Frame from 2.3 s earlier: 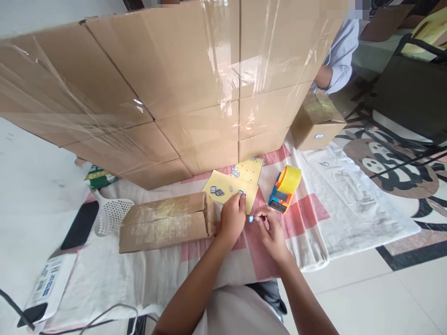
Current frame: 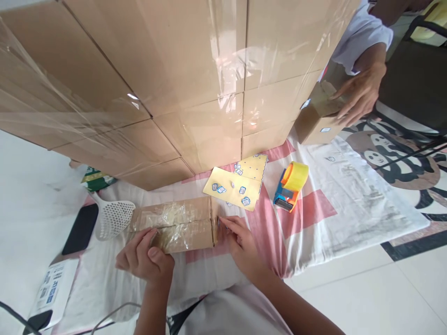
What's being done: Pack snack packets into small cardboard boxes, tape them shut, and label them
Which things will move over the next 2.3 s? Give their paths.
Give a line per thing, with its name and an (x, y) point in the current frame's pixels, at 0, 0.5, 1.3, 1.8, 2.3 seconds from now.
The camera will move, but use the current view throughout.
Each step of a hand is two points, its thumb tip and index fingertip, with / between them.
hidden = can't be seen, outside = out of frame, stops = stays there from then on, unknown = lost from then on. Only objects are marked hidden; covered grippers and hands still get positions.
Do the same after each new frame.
right hand: (229, 235)/(214, 222) (226, 231)/(214, 213) (226, 219)/(222, 202) (222, 217)/(226, 207) (220, 217)/(225, 207)

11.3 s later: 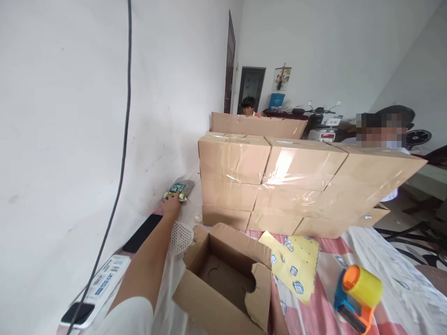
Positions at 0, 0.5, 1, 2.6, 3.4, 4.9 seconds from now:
small cardboard box with notched flaps: (225, 281) (223, 286) (221, 290) (216, 284) (221, 290) (211, 269)
green snack packet: (179, 191) (147, 197) (233, 243) (237, 278) (237, 278) hidden
left hand: (185, 195)/(179, 191) (117, 191)/(125, 193) (198, 224)/(202, 227) (193, 257)/(191, 246) (197, 299)/(199, 254) (224, 291)/(233, 270)

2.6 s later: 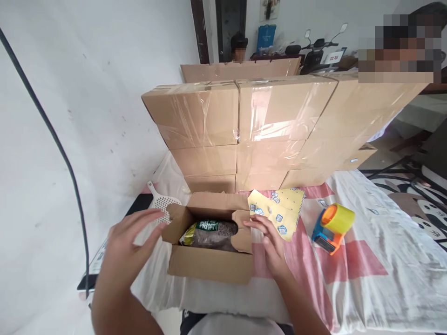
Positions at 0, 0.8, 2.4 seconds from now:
small cardboard box with notched flaps: (210, 238) (216, 241) (206, 227)
left hand: (172, 225)/(171, 215) (185, 255)/(180, 220) (211, 244)/(216, 228)
right hand: (262, 236)/(256, 218) (242, 230)/(237, 224) unknown

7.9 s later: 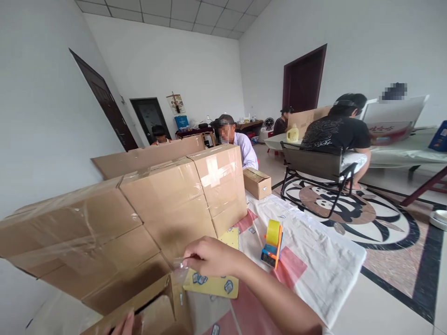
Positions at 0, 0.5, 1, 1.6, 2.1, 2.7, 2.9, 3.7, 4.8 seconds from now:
strip of clear tape: (180, 272) (156, 293) (143, 297) (139, 308) (136, 321) stops
right hand: (187, 264)/(192, 270) (168, 282)/(175, 286) (155, 275)/(164, 281) (152, 296)/(158, 297) (155, 297)/(153, 267) (212, 245)/(210, 245) (217, 256)/(211, 259) (224, 271)/(222, 269) (222, 258)/(216, 256)

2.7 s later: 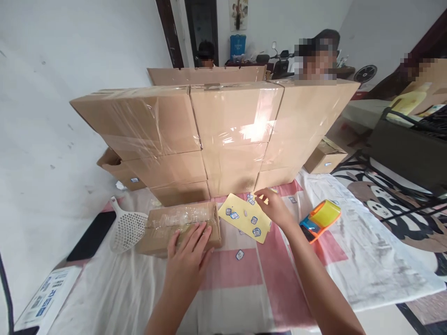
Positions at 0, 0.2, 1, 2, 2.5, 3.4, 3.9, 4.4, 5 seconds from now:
small blue and white label sticker: (254, 220) (254, 220) (256, 219) (251, 224) (247, 228) (245, 237) (246, 228) (224, 226) (221, 225)
left hand: (208, 246)/(211, 228) (213, 243)/(211, 230) (254, 254)/(265, 255) unknown
right hand: (256, 198)/(253, 196) (255, 208)/(248, 207) (256, 221)/(254, 218) (260, 212)/(254, 207) (248, 230)/(242, 229) (247, 240)/(248, 242) (241, 228)/(243, 229) (226, 227)/(225, 230) (221, 230)/(214, 229)

